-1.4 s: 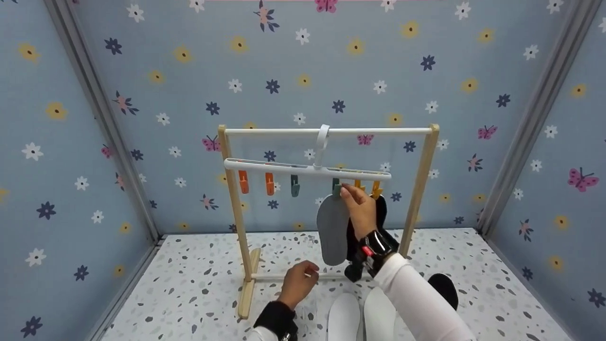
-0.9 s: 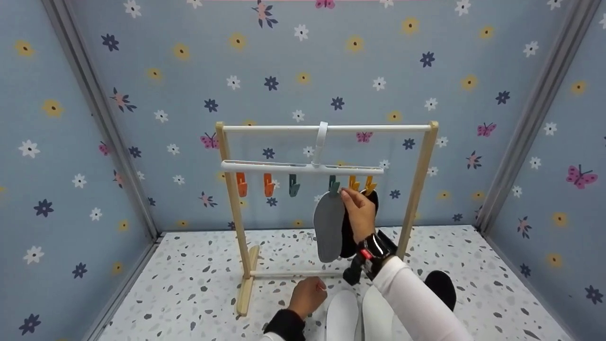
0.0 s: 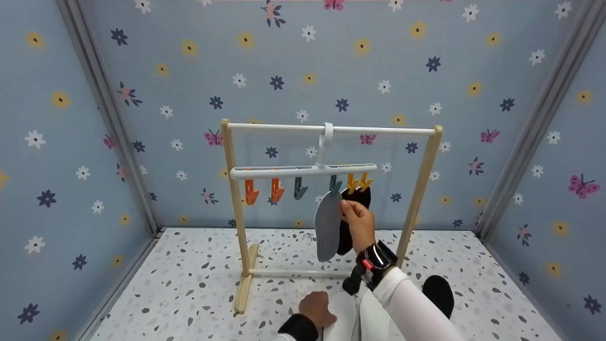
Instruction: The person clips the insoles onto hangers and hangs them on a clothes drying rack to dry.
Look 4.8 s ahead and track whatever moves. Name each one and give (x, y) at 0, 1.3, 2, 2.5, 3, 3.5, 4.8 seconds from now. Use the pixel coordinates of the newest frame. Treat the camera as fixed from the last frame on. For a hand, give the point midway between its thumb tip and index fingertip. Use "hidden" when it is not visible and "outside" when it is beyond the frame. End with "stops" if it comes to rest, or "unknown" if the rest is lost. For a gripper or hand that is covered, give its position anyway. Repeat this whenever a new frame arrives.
white insole: (342, 317) (331, 317) (304, 292) (292, 272) (291, 261) (290, 254) (295, 236)
gray insole: (328, 225) (327, 228) (326, 238) stops
left hand: (323, 308) (312, 303) (287, 268) (273, 248) (273, 238) (273, 231) (276, 219)
right hand: (334, 198) (319, 192) (302, 179) (297, 178) stops

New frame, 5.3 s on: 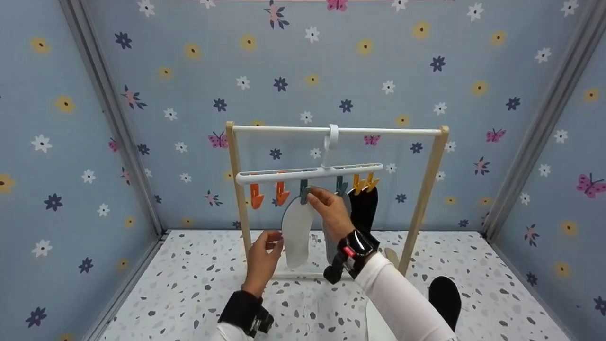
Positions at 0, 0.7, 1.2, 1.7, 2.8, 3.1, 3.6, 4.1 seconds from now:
cream insole: (378, 323) (378, 323) (378, 323) (378, 323) (378, 323) (398, 330) (393, 318) (368, 305)
left hand: (276, 233) (286, 257) (323, 285) (349, 304) (370, 316) (369, 318) (366, 307) (341, 295)
right hand: (301, 189) (308, 207) (316, 219) (328, 217) (349, 218) (360, 223) (363, 231) (352, 229)

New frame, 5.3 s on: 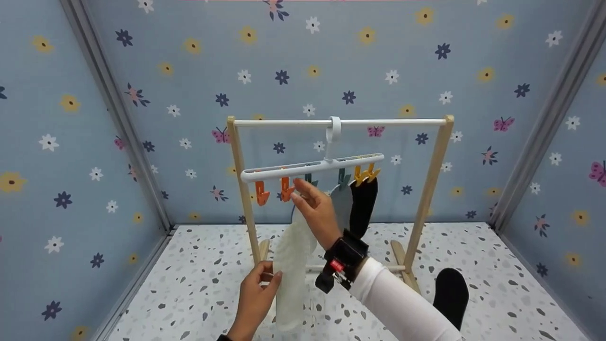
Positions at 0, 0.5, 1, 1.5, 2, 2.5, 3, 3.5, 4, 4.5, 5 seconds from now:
cream insole: (293, 273) (279, 270) (277, 268) (278, 263) (276, 253) (279, 248) (284, 244) (285, 241) (286, 242) (284, 234) (291, 233)
left hand: (276, 263) (262, 259) (261, 257) (264, 251) (263, 243) (266, 239) (267, 236) (267, 232) (268, 232) (267, 234) (265, 243)
right hand: (288, 182) (279, 176) (272, 171) (269, 170) (271, 172) (275, 171) (277, 174) (277, 174) (279, 178) (280, 192) (289, 212)

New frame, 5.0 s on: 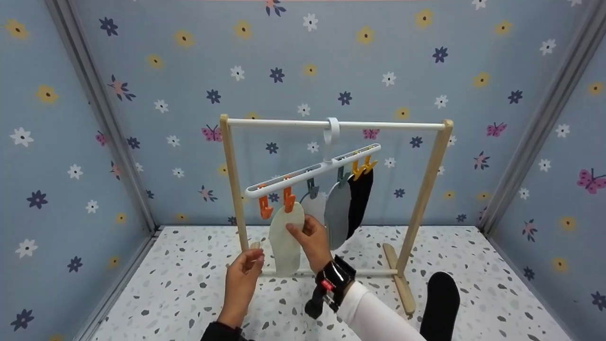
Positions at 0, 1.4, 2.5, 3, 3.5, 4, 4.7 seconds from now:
black insole: (440, 306) (438, 312) (442, 304) (426, 291) (347, 296) (303, 293) (275, 274)
left hand: (257, 248) (256, 268) (247, 274) (240, 256) (236, 209) (237, 178) (245, 177)
right hand: (283, 215) (442, 278) (447, 285) (432, 266) (349, 273) (303, 269) (275, 248)

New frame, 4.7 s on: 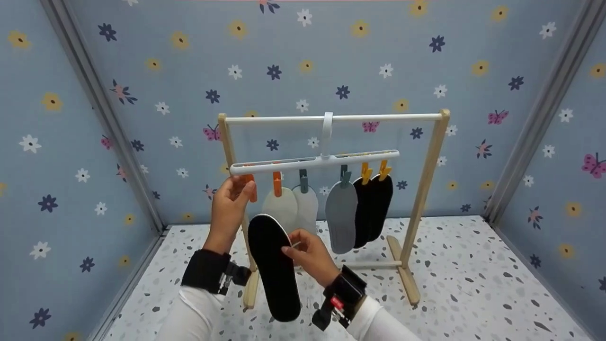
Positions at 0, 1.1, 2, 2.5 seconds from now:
black insole: (275, 267) (270, 256) (267, 243) (265, 235)
right hand: (277, 242) (273, 230) (275, 229) (293, 247)

